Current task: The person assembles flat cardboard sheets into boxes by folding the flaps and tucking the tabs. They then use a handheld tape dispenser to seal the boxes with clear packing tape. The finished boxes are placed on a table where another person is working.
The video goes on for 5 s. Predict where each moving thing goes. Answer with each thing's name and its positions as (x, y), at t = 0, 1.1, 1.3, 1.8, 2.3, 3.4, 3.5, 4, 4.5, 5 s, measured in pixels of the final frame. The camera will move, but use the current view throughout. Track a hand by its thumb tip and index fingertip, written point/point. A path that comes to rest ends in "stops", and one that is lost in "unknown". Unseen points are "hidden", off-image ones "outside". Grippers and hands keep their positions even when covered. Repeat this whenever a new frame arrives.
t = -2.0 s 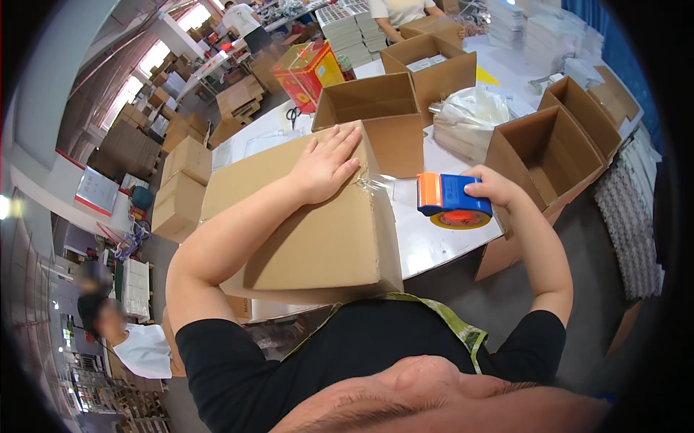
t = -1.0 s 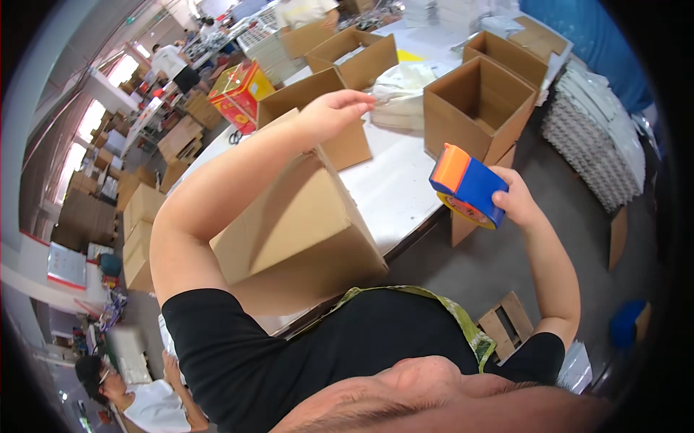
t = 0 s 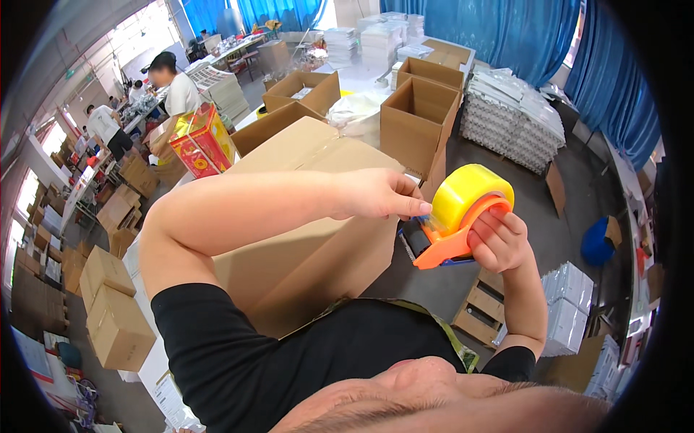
large closed cardboard box: (304, 227) (304, 227) (304, 227) (304, 227) (304, 227) (317, 224) (316, 222) (325, 219) (329, 224) (309, 218)
blue and orange tape dispenser: (461, 216) (469, 228) (460, 212) (447, 170) (415, 155) (471, 183) (480, 196) (453, 211) (445, 179) (384, 109)
left hand: (431, 209)/(420, 214) (434, 217)/(442, 200) (424, 176)/(423, 172) (315, 90)/(308, 95) (309, 112)/(304, 118) (324, 141)/(335, 122) (325, 142)/(336, 123) (396, 177)/(414, 163) (405, 168)/(399, 176) (339, 123)/(340, 134)
right hand: (477, 229)/(479, 236) (458, 266)/(494, 261) (453, 254)/(482, 238) (447, 155)/(452, 168) (405, 132)/(416, 152) (474, 163)/(475, 180) (486, 183)/(486, 196) (452, 199)/(454, 208) (435, 173)/(445, 171) (374, 130)/(392, 126)

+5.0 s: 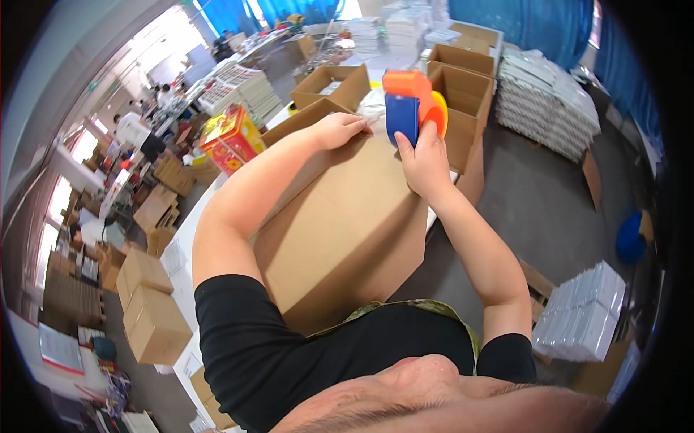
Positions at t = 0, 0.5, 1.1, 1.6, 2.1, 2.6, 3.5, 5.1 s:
large closed cardboard box: (342, 222) (335, 211) (332, 216) (335, 240) (393, 237) (389, 228) (389, 228) hidden
blue and orange tape dispenser: (412, 108) (405, 110) (403, 108) (398, 67) (470, 118) (517, 250) (493, 213) (546, 199)
left hand: (367, 123)/(370, 135) (328, 107)/(318, 118) (333, 113)/(327, 120) (305, 234)/(295, 206) (425, 198)/(395, 183) (496, 259)/(496, 255) (273, 224)/(270, 234) unknown
right hand: (403, 132)/(422, 127) (391, 141)/(409, 132) (394, 135)/(411, 128) (392, 84)/(404, 74) (497, 119)/(478, 106) (535, 266)/(537, 245) (496, 197)/(479, 188) (552, 187)/(539, 190)

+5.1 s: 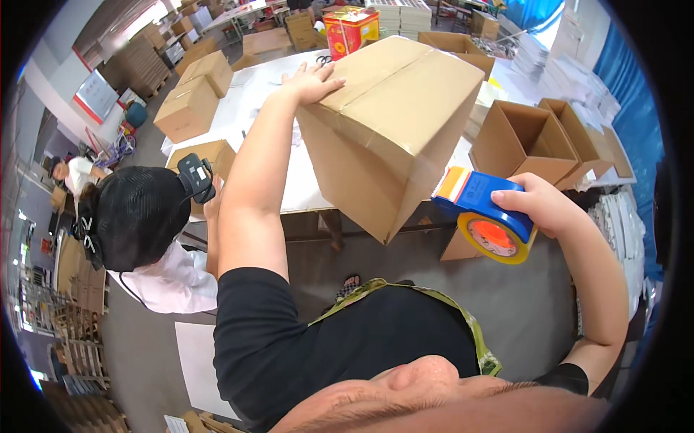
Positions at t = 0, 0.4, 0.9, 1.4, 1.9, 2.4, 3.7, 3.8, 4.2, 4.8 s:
large closed cardboard box: hidden (398, 130) (377, 121) (366, 120) (389, 143) (400, 149) (429, 138) (424, 133) (410, 121) (411, 109)
blue and orange tape dispenser: (485, 211) (465, 208) (451, 44) (409, 69) (385, 68) (378, 66) (379, 76) (382, 79) (390, 80) (391, 79)
right hand: (493, 198)/(490, 207) (446, 187)/(459, 197) (459, 69)/(460, 53) (421, 94)/(415, 67) (405, 85)/(395, 60) (390, 85)/(382, 60) (398, 96)/(390, 69) (403, 102)/(395, 73) (409, 105)/(402, 75) (410, 103)/(401, 73)

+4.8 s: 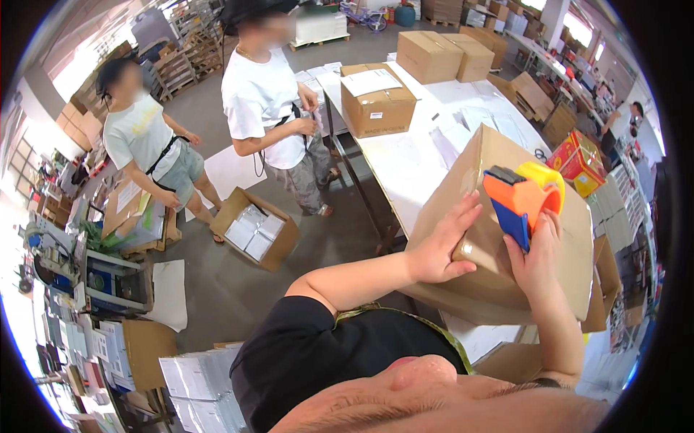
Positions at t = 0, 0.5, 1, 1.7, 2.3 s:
large closed cardboard box: (501, 238) (524, 254) (501, 253) (470, 237) (478, 307)
blue and orange tape dispenser: (523, 202) (642, 231) (594, 270) (493, 318) hidden
left hand: (473, 269)/(478, 205) (480, 268)/(490, 226) (431, 255)/(420, 255) (334, 176)/(334, 191) (354, 161)/(375, 151)
right hand: (510, 236)/(534, 208) (632, 240)/(631, 235) (591, 270)/(591, 274) (486, 313)/(492, 317) (538, 385)/(530, 349)

